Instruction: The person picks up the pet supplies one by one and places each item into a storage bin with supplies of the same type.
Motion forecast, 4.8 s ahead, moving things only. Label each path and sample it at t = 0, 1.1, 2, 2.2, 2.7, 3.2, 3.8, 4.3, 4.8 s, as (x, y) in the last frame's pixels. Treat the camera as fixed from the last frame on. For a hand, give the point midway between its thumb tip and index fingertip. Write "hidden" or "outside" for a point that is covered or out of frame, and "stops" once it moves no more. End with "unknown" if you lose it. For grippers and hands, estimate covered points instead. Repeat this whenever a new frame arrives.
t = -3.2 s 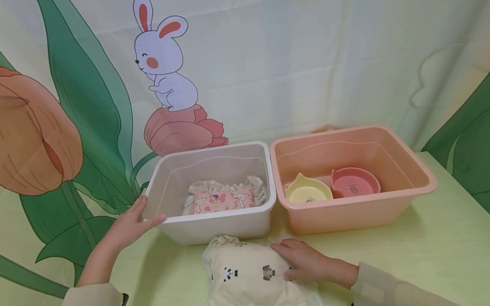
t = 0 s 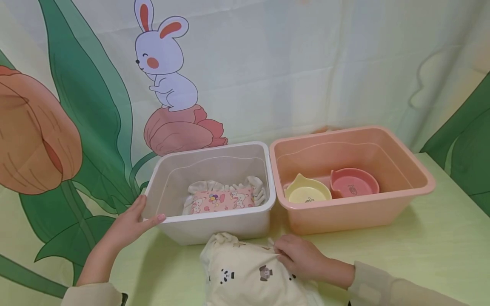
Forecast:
cream ruffled pillow with animal prints: (253, 281) (251, 280) (248, 278) (247, 278) (245, 277) (242, 275) (240, 271) (236, 267) (234, 263)

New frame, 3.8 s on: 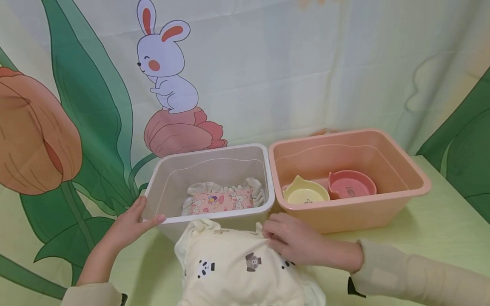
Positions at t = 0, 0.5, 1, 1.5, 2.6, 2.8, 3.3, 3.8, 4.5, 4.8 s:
cream ruffled pillow with animal prints: (239, 271) (235, 267) (233, 263) (231, 256) (229, 239) (228, 236) (225, 224) (222, 217) (221, 211) (221, 209)
right hand: (260, 232) (257, 227) (254, 224) (252, 218) (249, 203) (249, 201) (247, 192) (243, 185) (241, 181) (240, 179)

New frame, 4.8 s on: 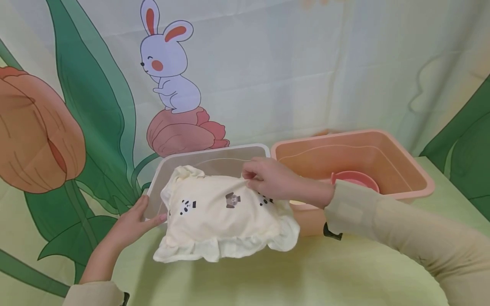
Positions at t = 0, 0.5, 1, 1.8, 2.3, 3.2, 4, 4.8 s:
cream ruffled pillow with animal prints: (223, 209) (221, 205) (219, 202) (218, 192) (215, 187) (214, 184) (216, 178) (219, 176)
right hand: (242, 179) (241, 176) (239, 174) (236, 166) (234, 164) (232, 161) (234, 156) (234, 155)

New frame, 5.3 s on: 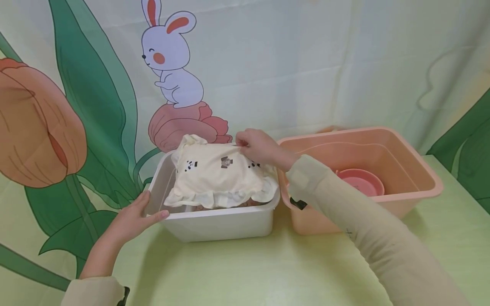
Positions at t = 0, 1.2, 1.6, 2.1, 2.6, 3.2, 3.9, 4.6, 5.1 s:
cream ruffled pillow with animal prints: (220, 171) (217, 171) (216, 172) (216, 175) (218, 180) (222, 184) (223, 189) (224, 193) (225, 195)
right hand: (236, 150) (232, 149) (229, 150) (228, 154) (231, 157) (232, 163) (232, 168) (234, 172) (235, 173)

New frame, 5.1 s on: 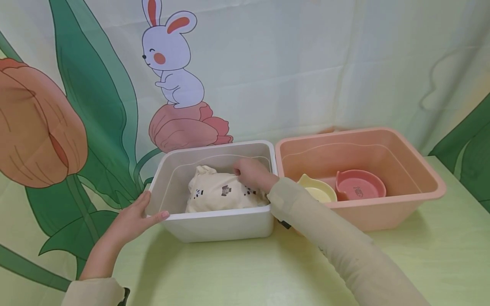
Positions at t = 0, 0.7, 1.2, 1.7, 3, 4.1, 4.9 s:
right hand: (236, 174) (235, 177) (231, 180) (231, 184) (228, 176) (240, 180) (252, 173)

